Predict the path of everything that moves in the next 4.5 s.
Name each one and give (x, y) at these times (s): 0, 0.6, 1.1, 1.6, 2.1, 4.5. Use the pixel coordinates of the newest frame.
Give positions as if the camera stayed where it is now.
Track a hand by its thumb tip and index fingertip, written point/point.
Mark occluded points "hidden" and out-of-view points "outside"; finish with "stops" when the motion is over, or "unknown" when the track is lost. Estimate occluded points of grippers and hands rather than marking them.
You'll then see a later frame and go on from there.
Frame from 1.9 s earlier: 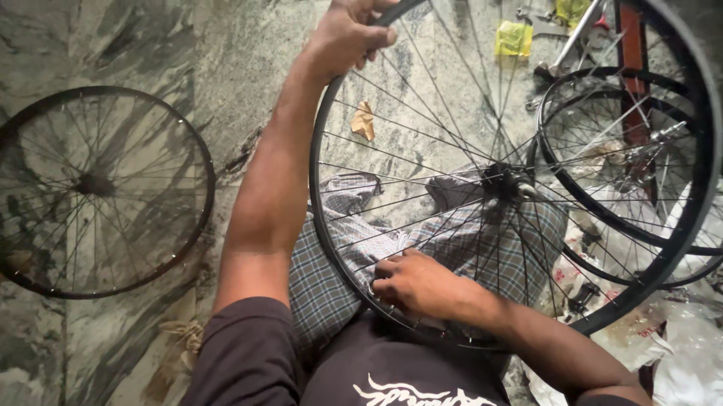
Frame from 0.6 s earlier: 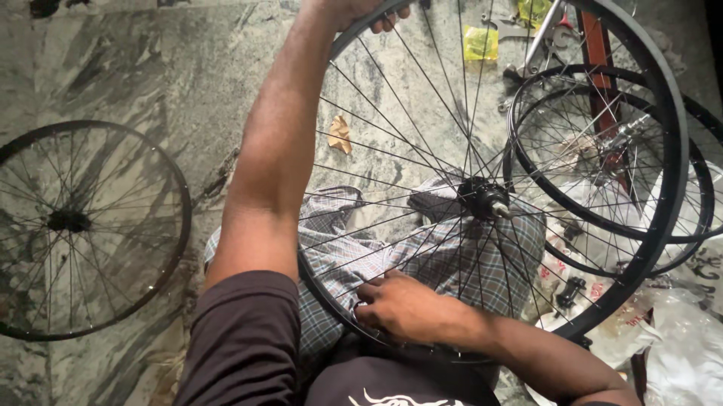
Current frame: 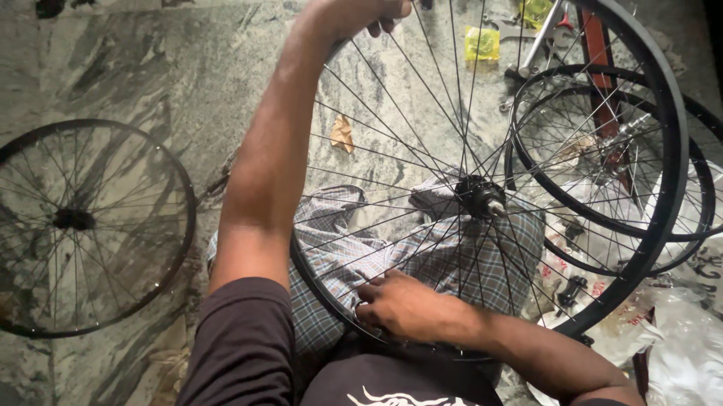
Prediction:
left hand: (404, 9)/(399, 10) (403, 23)/(399, 22) (396, 23)/(392, 26) (445, 9)/(436, 8) (429, 5)/(421, 7) (349, 23)/(346, 23)

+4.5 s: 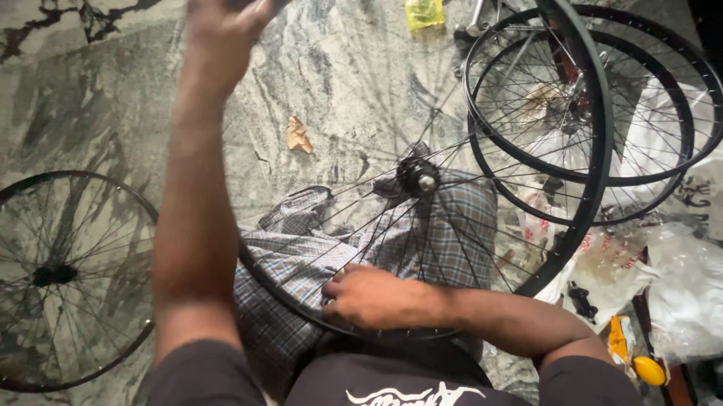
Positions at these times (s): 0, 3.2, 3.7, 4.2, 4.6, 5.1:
black spoked bicycle wheel: (418, 175) (432, 151) (432, 152) (400, 155) (345, 170) (336, 178)
small round metal spoke wrench: hidden (274, 276) (277, 274) (274, 272) (244, 259) (224, 270)
left hand: (264, 15)/(262, 15) (269, 140)/(269, 146) (262, 141)/(261, 145) (244, 137)/(253, 134) (220, 175)/(197, 140) (226, 172)/(198, 139)
right hand: (341, 320)/(333, 315) (283, 275)/(270, 260) (289, 279)/(273, 262) (286, 274)/(275, 263) (252, 279)/(243, 257) (230, 283)/(218, 266)

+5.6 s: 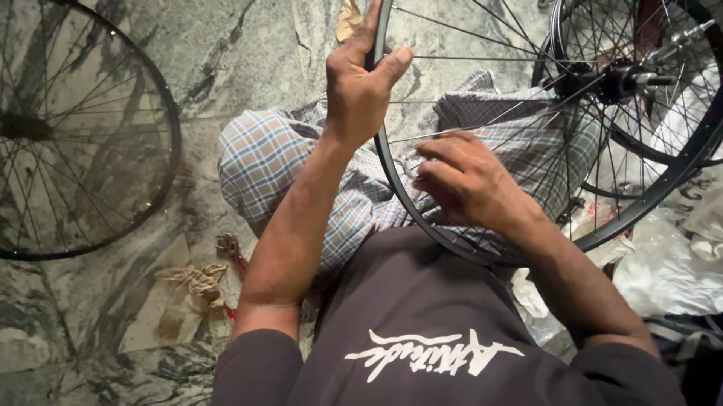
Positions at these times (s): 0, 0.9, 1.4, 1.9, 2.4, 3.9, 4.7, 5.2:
black spoked bicycle wheel: (601, 82) (603, 95) (604, 94) (609, 98) (616, 89) (610, 92) (603, 90) (614, 80)
small round metal spoke wrench: (415, 166) (415, 167) (409, 174) (411, 178) hidden (421, 173) (445, 165) (421, 183)
left hand: (409, 53)/outside (417, 49)/outside (418, 50)/outside (421, 50)/outside (416, 47)/outside (422, 48)/outside (409, 38)/outside (423, 24)/outside
right hand: (423, 186)/(427, 170) (410, 177)/(426, 168) (419, 185)/(410, 165) (414, 191)/(404, 167) (423, 198)/(415, 162) (414, 177)/(424, 166) (444, 183)/(452, 172) (434, 186)/(432, 168)

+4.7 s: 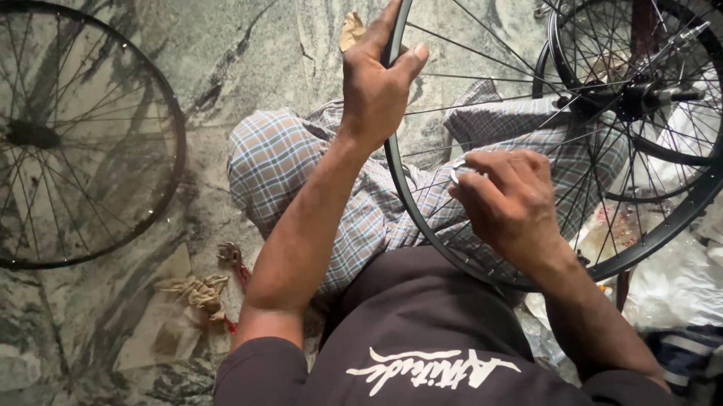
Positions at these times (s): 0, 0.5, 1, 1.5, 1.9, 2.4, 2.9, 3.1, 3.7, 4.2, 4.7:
black spoked bicycle wheel: (612, 101) (626, 92) (621, 84) (621, 89) (620, 91) (624, 95) (620, 93) (616, 92) (619, 94) (619, 93) (624, 97)
small round metal spoke wrench: (458, 175) (435, 193) (450, 179) (428, 179) (429, 181) (431, 184) (442, 176) (439, 179) (435, 181) stops
left hand: (421, 51)/outside (437, 38)/outside (430, 44)/(413, 6) stops
right hand: (456, 192)/(465, 182) (447, 196)/(446, 178) (442, 196)/(446, 175) (437, 175)/(431, 158) (431, 182)/(423, 160) (436, 208)/(433, 191) (438, 191)/(451, 180) (435, 191)/(449, 180) (432, 191)/(444, 181) (446, 189)/(442, 178) (429, 202)/(434, 167)

